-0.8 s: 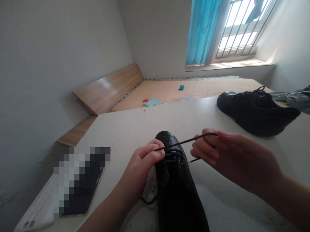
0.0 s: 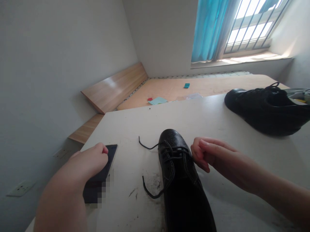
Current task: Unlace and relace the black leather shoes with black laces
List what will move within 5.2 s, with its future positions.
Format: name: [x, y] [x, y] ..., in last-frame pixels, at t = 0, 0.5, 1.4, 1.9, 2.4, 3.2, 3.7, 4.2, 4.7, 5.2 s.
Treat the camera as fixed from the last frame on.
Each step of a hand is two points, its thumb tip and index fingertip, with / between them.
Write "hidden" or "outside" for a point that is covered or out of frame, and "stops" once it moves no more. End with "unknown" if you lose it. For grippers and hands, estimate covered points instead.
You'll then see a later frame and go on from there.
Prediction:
black shoelace: [171, 154] [171, 154] [177, 155] [166, 154] [170, 154] [167, 164] [175, 154] [178, 150] [174, 148] [180, 132]
right hand: [196, 141]/[203, 163] [195, 143]/[203, 165] [188, 150]/[187, 158] [187, 153]/[179, 153] [188, 155]/[180, 154] [188, 155]/[179, 153] [189, 154]/[190, 156] [191, 146]/[187, 150] [193, 147]/[202, 163] [206, 126]/[205, 141]

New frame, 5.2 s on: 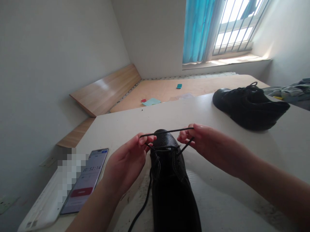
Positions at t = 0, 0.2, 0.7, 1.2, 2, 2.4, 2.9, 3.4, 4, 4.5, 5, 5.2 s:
black shoelace: [167, 132] [166, 128] [152, 155] [146, 151] [164, 115] hidden [183, 152] [165, 129] hidden [163, 143] [154, 115] [150, 119]
left hand: [139, 135]/[141, 146] [135, 132]/[136, 146] [125, 138]/[112, 150] [149, 140]/[148, 151] [151, 144]/[152, 156] [159, 150]/[163, 145] [157, 153]/[159, 152] [134, 159]/[145, 149] [152, 200]/[170, 172] [149, 166]/[154, 163] [157, 163]/[167, 143] [153, 169]/[166, 147]
right hand: [191, 125]/[190, 139] [193, 117]/[204, 133] [193, 158]/[189, 182] [166, 157]/[158, 153] [176, 75]/[194, 82] unknown

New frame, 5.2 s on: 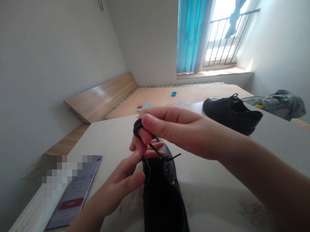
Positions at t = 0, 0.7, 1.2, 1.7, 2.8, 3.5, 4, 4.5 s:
black shoelace: hidden [138, 146] [143, 144] [146, 153] [144, 145] [154, 145] [182, 120] [178, 135]
left hand: [144, 173]/[157, 153] [141, 151]/[144, 159] [145, 151]/[148, 152] [147, 155]/[148, 156] [142, 147]/[143, 151] [153, 162]/[159, 158] [153, 177]/[160, 160] [149, 180]/[160, 158]
right hand: [133, 115]/[148, 147] [134, 138]/[146, 152] [141, 142]/[153, 154] [143, 147]/[155, 157] [147, 143]/[152, 148] [150, 130]/[166, 140] [173, 116]/[185, 123] [178, 143]/[185, 143]

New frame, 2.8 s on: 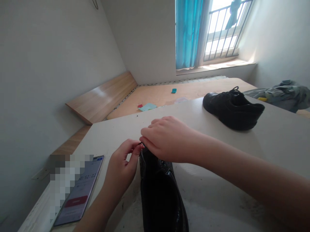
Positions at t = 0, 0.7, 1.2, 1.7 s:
black shoelace: [141, 144] [149, 143] [179, 116] [176, 132]
left hand: [141, 145]/[142, 150] [151, 160]/[158, 156] [153, 175]/[158, 158] [149, 178]/[158, 156]
right hand: [144, 141]/[151, 146] [147, 128]/[164, 138] [171, 113]/[183, 119] [176, 140]/[185, 140]

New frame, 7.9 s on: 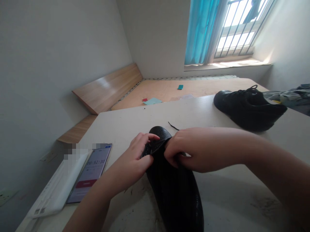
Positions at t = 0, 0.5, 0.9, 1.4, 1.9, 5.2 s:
black leather shoe: [173, 184] [171, 189] [174, 179] [174, 182] [182, 192] [177, 187]
black insole: hidden [232, 137] [239, 74] [166, 152] [163, 159] [172, 172]
left hand: [150, 157]/[159, 142] [151, 156]/[164, 144] [156, 158]/[172, 143] [154, 157]/[166, 151] [162, 167]/[172, 166] [162, 154]/[169, 162]
right hand: [184, 159]/[180, 172] [207, 90]/[240, 119] [224, 63]/[210, 82] [171, 149]/[165, 151] [169, 138]/[158, 141] unknown

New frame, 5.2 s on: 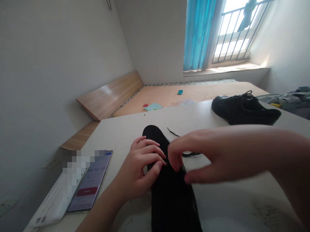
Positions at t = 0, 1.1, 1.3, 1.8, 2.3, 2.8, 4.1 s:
black leather shoe: [174, 195] [176, 193] [176, 194] [175, 196] [173, 194] [172, 198] [168, 192]
black shoelace: [186, 148] [182, 107] [181, 103] [163, 165] [163, 164] [164, 171] [161, 168]
left hand: [159, 161]/[167, 169] [157, 172]/[162, 159] [156, 172]/[162, 154] [154, 164]/[159, 154] [150, 150]/[151, 150] [157, 161]/[161, 163] [147, 150]/[151, 148]

